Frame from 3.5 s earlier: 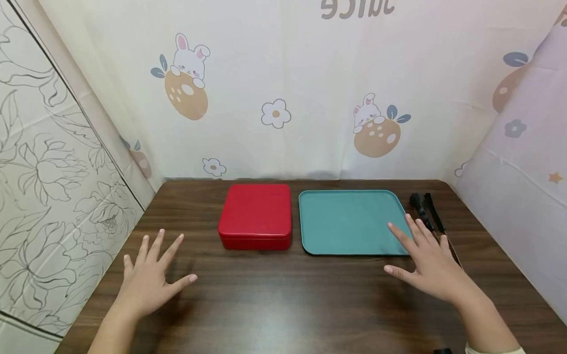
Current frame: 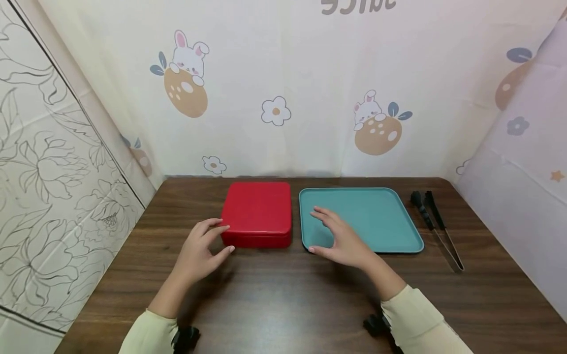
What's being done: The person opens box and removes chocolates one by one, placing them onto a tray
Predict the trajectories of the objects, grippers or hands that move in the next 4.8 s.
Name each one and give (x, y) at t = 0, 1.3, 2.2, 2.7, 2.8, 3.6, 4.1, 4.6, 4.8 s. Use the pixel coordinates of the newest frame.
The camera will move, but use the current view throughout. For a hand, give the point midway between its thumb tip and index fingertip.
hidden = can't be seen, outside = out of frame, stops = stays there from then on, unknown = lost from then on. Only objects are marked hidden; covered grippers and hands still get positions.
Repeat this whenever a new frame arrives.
red square box lid: (257, 207) (257, 207) (257, 207) (257, 206) (257, 205) (257, 201) (257, 199) stops
left hand: (238, 240) (250, 230) (253, 231) (252, 228) (251, 227) (249, 220) (248, 214) (247, 210) (247, 208)
right hand: (318, 232) (294, 227) (293, 226) (294, 226) (294, 226) (294, 227) (302, 212) (299, 195) (294, 192)

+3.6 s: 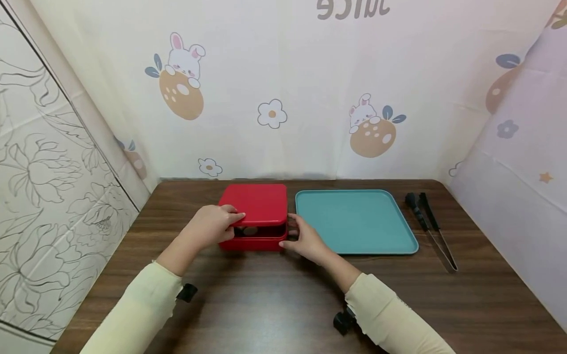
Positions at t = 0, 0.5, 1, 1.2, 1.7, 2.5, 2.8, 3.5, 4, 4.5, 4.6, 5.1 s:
red square box lid: (253, 204) (253, 202) (254, 199) (254, 198) (252, 191) (249, 174) (245, 175) (243, 184) (236, 189) (224, 202) (219, 203) (192, 207)
left hand: (246, 223) (244, 217) (244, 212) (244, 210) (239, 199) (230, 176) (214, 174) (215, 187) (206, 198) (191, 211) (185, 213) (156, 219)
right hand: (291, 229) (299, 214) (295, 197) (291, 194) (285, 187) (284, 170) (288, 170) (283, 181) (285, 191) (307, 198) (316, 200) (353, 205)

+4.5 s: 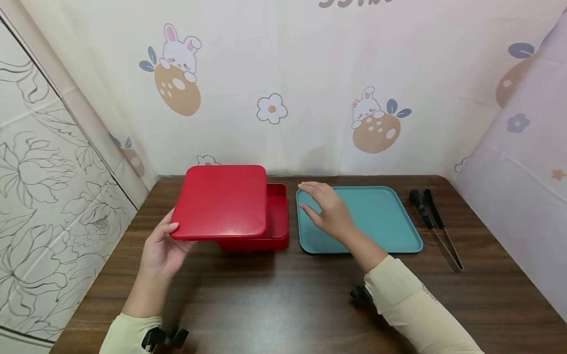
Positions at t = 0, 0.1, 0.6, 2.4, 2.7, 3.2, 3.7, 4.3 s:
red square box lid: (221, 202) (216, 203) (188, 207) (166, 225) (170, 226) (175, 227) stops
left hand: (188, 211) (181, 213) (152, 220) (129, 232) (137, 231) (147, 229) (162, 238) (163, 240)
right hand: (308, 197) (317, 198) (355, 205) (459, 222) (457, 224) (458, 227) (452, 230) (448, 233)

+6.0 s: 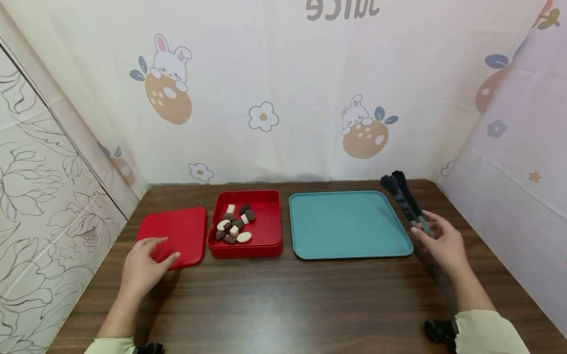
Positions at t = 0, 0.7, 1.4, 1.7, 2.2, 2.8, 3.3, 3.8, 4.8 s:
black tongs: (410, 207) (381, 210) (359, 216) (346, 219) (324, 221) (308, 225) (293, 225) (278, 224) (270, 224)
left hand: (179, 248) (192, 250) (209, 246) (215, 241) (224, 234) stops
right hand: (430, 221) (404, 225) (383, 230) (371, 231) (350, 230) (332, 229) (316, 226) (300, 223) (293, 217)

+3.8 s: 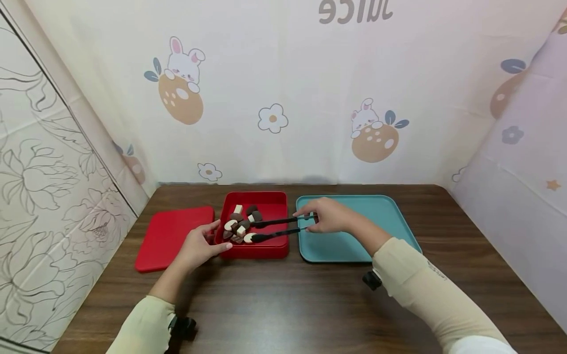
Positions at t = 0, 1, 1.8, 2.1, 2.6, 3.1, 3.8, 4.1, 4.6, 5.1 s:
black tongs: (285, 225) (277, 225) (277, 223) (279, 221) (288, 217) (304, 216) (328, 211) (336, 210) stops
white oval chocolate: (250, 238) (250, 238) (248, 235) (248, 232) (254, 226) (266, 220) (290, 211) (299, 207) (308, 204) (308, 203)
right hand: (308, 225) (300, 219) (299, 221) (302, 219) (313, 217) (330, 215) (355, 213) (364, 214) (367, 216) (363, 216)

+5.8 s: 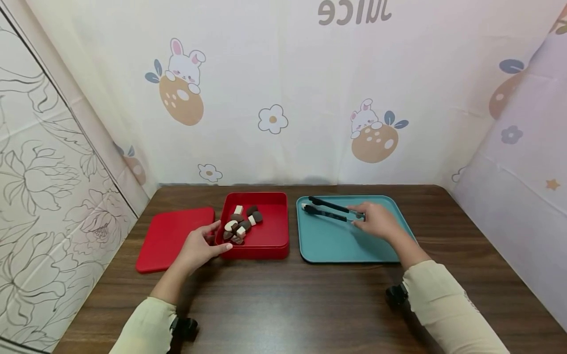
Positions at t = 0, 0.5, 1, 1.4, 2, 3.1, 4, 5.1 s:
black tongs: (338, 211) (338, 210) (332, 209) (322, 213) (297, 219) (270, 224) (273, 221) (294, 213)
white rectangular chocolate: (241, 231) (241, 231) (241, 231) (241, 231) (241, 231) (241, 231) (241, 232) (257, 216)
right hand: (359, 216) (360, 215) (354, 214) (343, 218) (320, 220) (293, 222) (296, 219) (320, 213)

